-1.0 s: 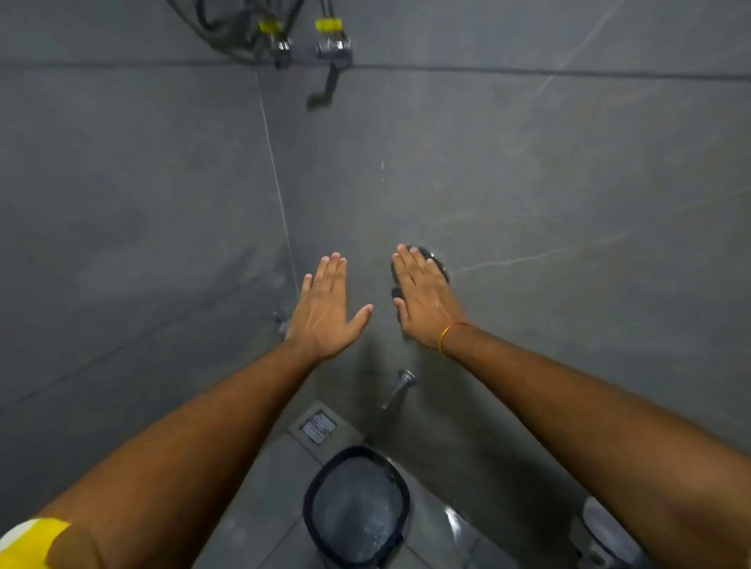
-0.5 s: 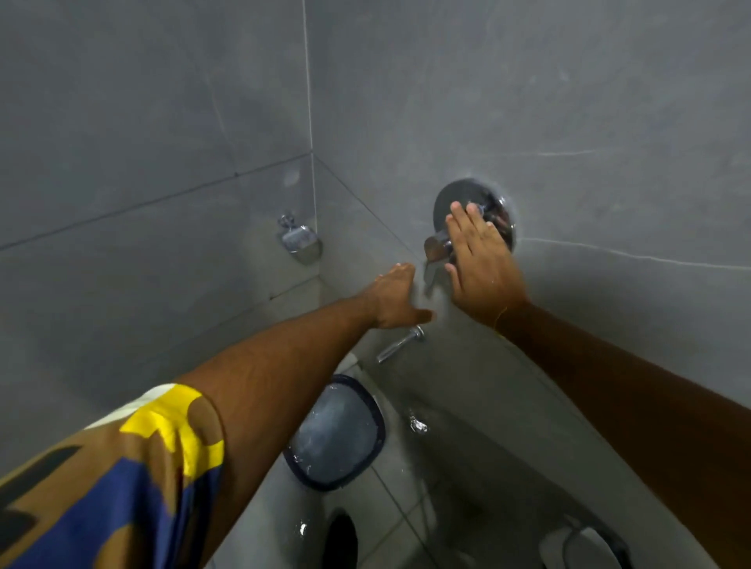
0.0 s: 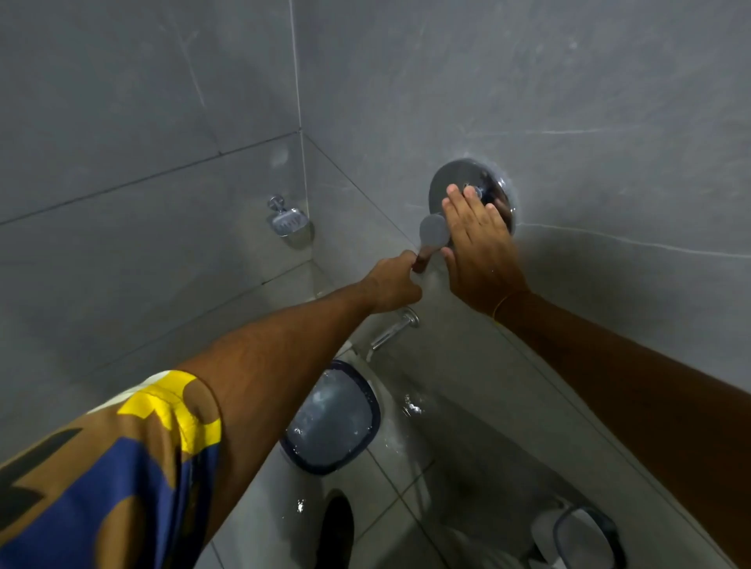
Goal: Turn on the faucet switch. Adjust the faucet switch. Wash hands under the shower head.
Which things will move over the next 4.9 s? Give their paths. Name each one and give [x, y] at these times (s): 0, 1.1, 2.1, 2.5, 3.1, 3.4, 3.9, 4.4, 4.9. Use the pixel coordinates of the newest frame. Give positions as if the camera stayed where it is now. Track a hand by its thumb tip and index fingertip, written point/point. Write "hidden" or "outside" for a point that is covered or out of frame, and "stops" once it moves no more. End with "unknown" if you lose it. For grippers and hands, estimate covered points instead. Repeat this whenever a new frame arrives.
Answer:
chrome faucet lever handle: [431, 238] [429, 238] [446, 245] stops
small chrome diverter knob: [481, 194] [481, 194] [481, 194] [479, 194] [475, 194] [474, 195] [475, 252] outside hidden
left hand: [415, 291]/[414, 269] [409, 294]/[414, 262] [414, 302]/[391, 240] [409, 300]/[381, 242] [402, 309]/[380, 247] [390, 311]/[367, 250] [316, 348]/[292, 264] unknown
right hand: [447, 244]/[455, 195] [462, 247]/[451, 196] [464, 239]/[453, 191] [454, 224]/[451, 207] [458, 200]/[436, 173] [467, 218]/[465, 199] [438, 281]/[475, 202] unknown

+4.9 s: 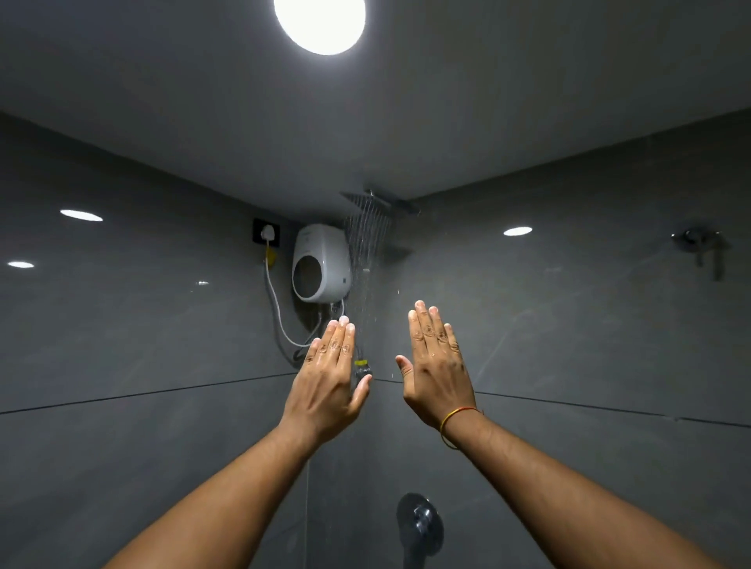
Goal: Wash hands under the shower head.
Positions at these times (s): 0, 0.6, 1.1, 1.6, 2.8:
left hand: [367, 375]/[345, 326] [354, 351]/[331, 299] [358, 351]/[335, 298] [357, 355]/[334, 302] [352, 358]/[331, 306]
right hand: [404, 358]/[419, 313] [400, 341]/[415, 293] [409, 340]/[422, 292] [414, 348]/[426, 298] [413, 351]/[428, 301]

